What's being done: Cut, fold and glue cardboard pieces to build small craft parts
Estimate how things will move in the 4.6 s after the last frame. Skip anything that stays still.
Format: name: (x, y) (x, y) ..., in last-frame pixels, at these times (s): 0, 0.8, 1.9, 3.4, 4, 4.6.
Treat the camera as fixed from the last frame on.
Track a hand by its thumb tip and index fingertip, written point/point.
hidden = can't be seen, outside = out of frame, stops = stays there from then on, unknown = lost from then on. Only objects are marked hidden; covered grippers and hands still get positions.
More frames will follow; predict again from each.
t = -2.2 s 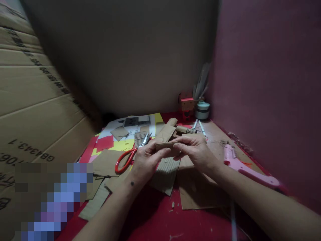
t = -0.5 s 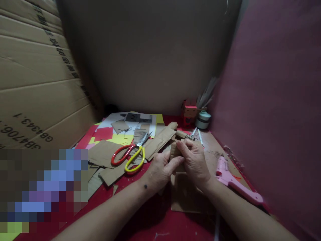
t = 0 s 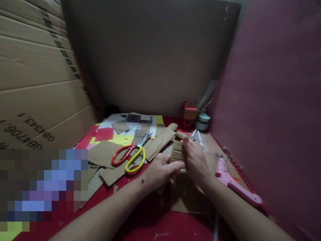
folded brown cardboard strip: (178, 151) (179, 144) (166, 145) (172, 148) (171, 149) (171, 155)
left hand: (184, 163)/(177, 173) (183, 161)/(181, 152) (163, 139)/(163, 132) (167, 149)/(170, 138) (165, 143)/(171, 138) (171, 147)/(166, 151)
right hand: (186, 136)/(180, 146) (176, 147)/(178, 128) (178, 148)/(179, 148) (179, 144)/(179, 144) (177, 144)/(177, 144) (175, 146)/(174, 149)

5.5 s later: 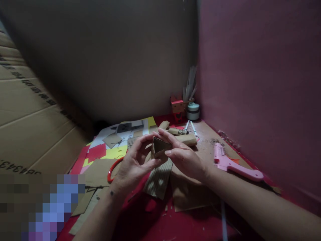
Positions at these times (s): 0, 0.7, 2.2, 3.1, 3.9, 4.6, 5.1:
folded brown cardboard strip: (161, 149) (152, 152) (152, 141) (158, 157) (160, 160) (160, 156) (162, 159)
left hand: (161, 160)/(155, 136) (146, 146)/(145, 134) (141, 141)/(148, 135) (159, 150)/(159, 160) (163, 159)/(167, 161) (160, 162)/(163, 167) (160, 158)/(161, 164)
right hand: (168, 154)/(159, 131) (168, 139)/(165, 143) (171, 136)/(174, 142) (172, 136)/(174, 141) (162, 156)/(166, 165) (162, 157)/(165, 166) (165, 154)/(169, 163)

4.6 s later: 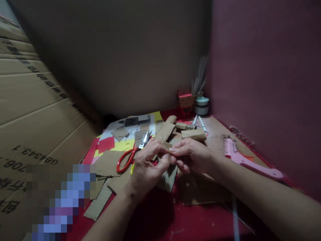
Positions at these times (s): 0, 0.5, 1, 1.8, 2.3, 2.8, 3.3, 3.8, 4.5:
folded brown cardboard strip: (168, 149) (170, 152) (168, 151) (170, 155) (168, 154) (170, 155) (170, 156) (168, 154) (164, 153)
left hand: (168, 155)/(171, 160) (168, 151)/(169, 157) (169, 153)/(170, 156) (169, 153)/(175, 151) (160, 149)/(162, 153) (168, 152)/(174, 151) (170, 154)/(174, 153) (163, 150)/(165, 155) (149, 138)/(150, 136)
right hand: (170, 150)/(173, 160) (173, 147)/(177, 156) (169, 151)/(172, 160) (174, 150)/(180, 159) (174, 154)/(179, 163) (176, 152)/(180, 160) (172, 151)/(177, 161) (175, 152)/(179, 161) (166, 165)/(164, 140)

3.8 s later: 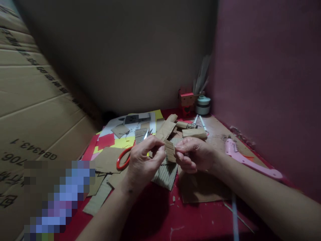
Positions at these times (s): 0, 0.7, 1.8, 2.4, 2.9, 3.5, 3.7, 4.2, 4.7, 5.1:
folded brown cardboard strip: (170, 151) (166, 151) (169, 135) (174, 130) (181, 142) (183, 150) (183, 152) (181, 153) (177, 150) (174, 145)
left hand: (165, 148)/(167, 153) (151, 135)/(152, 133) (164, 143)/(155, 124) (169, 149)/(161, 129) (166, 152)/(178, 152) (180, 160)/(171, 129) (180, 163)/(171, 129) (180, 165)/(169, 128) (170, 160)/(170, 127) (168, 155)/(161, 123)
right hand: (177, 150)/(181, 159) (167, 163)/(165, 138) (181, 141)/(174, 121) (180, 128)/(176, 123) (183, 126)/(183, 120) (183, 127)/(181, 122) (183, 129)/(183, 127) (181, 131)/(183, 132) (175, 136)/(173, 136) (178, 128)/(172, 129)

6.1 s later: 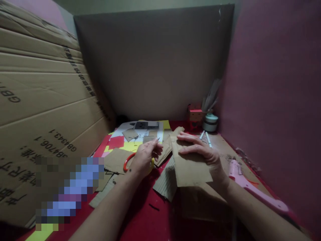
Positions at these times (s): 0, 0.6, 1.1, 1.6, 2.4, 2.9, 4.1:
folded brown cardboard strip: (189, 163) (177, 153) (182, 152) (186, 151) (184, 148) (184, 145) (185, 143)
red and yellow scissors: (133, 159) (133, 159) (133, 159) (133, 159) (133, 159) (133, 159) (147, 161)
left hand: (159, 139)/(163, 148) (175, 157)/(177, 140) (178, 171)/(178, 143) (175, 170)/(178, 148) (173, 162)/(175, 153) (172, 161)/(172, 148) (148, 172)/(151, 151)
right hand: (184, 158)/(181, 153) (178, 154)/(172, 147) (182, 151)/(179, 143) (188, 142)/(189, 137) (186, 144)/(186, 140) (185, 144)/(182, 142) (191, 138)/(190, 137)

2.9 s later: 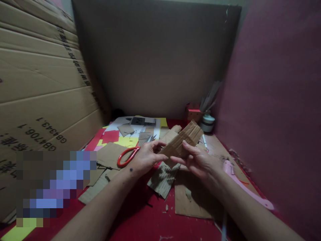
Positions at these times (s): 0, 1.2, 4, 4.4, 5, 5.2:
red and yellow scissors: (133, 153) (145, 157) (155, 168) (157, 167) (155, 166) (157, 165)
left hand: (169, 159)/(169, 146) (144, 168)/(147, 148) (149, 183)/(153, 158) (151, 182)/(157, 158) (147, 174)/(151, 158) (149, 173)/(152, 155)
right hand: (183, 142)/(180, 140) (189, 137)/(188, 136) (187, 139)/(186, 137) (186, 140)/(184, 136) stops

